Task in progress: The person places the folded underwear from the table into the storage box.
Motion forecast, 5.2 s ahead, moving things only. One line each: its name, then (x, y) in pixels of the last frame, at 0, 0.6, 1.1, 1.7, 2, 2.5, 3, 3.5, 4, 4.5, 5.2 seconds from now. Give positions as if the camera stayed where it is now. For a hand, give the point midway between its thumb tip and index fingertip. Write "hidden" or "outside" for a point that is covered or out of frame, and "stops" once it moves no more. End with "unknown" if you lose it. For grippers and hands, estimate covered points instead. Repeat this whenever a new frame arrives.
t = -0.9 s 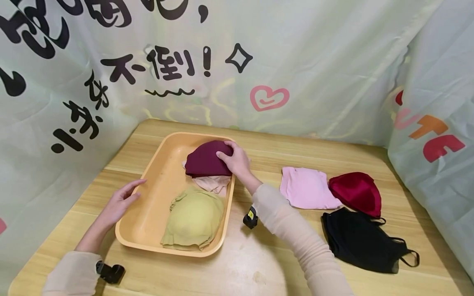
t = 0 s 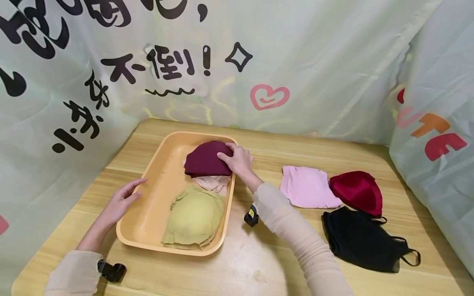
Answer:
right hand: (225, 148) (224, 149) (224, 151) (230, 153) (238, 154) (249, 155) (254, 157) (261, 157) (266, 158) (275, 157) (288, 163)

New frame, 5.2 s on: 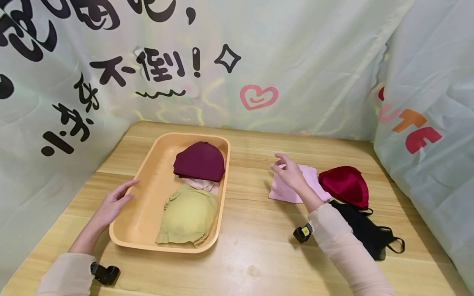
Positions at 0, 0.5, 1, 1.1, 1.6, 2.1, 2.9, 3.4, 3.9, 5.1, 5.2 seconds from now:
folded light pink bra: (299, 183) (299, 183) (299, 183) (299, 183) (294, 184) (291, 187) (287, 189) (287, 189) (284, 181) (277, 172) (275, 172)
right hand: (278, 160) (289, 163) (297, 165) (300, 166) (303, 172) (302, 175) (301, 178) (299, 175) (298, 166) (294, 157) (292, 156)

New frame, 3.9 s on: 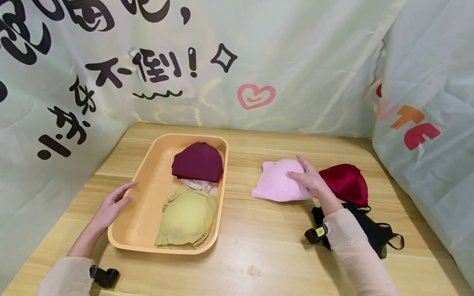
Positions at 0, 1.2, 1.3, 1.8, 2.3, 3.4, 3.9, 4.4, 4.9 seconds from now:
folded light pink bra: (282, 181) (274, 171) (273, 171) (266, 172) (258, 176) (234, 181) (221, 185) (209, 188) (193, 193)
right hand: (297, 165) (292, 156) (290, 155) (285, 157) (276, 158) (251, 161) (238, 165) (227, 169) (211, 177)

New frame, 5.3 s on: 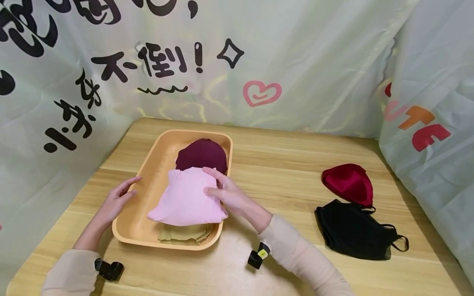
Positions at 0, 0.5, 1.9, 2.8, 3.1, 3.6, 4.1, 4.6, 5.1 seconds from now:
folded light pink bra: (190, 197) (188, 203) (190, 207) stops
right hand: (206, 181) (200, 187) (213, 195) (230, 184) (240, 182) (257, 177) (275, 174) (291, 173) (302, 175)

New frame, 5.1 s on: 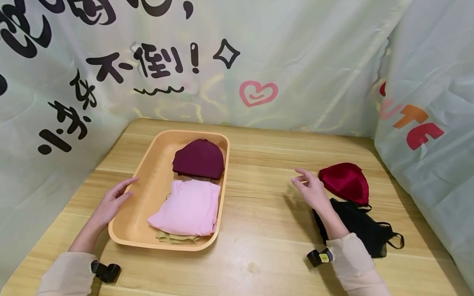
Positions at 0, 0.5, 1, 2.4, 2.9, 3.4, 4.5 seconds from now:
right hand: (298, 174) (315, 171) (332, 168) unknown

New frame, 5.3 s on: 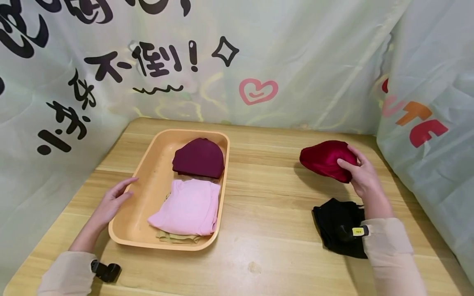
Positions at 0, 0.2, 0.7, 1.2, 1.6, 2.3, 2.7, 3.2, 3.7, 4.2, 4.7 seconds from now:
folded shiny red bra: (328, 160) (321, 156) (294, 147) (275, 145) (264, 145) (244, 145) (237, 145) (229, 147) (216, 148) (201, 145) (195, 147)
right hand: (348, 151) (339, 148) (314, 143) (296, 141) (283, 141) (264, 142) (256, 141) (247, 143) (234, 144) (217, 138) (209, 139)

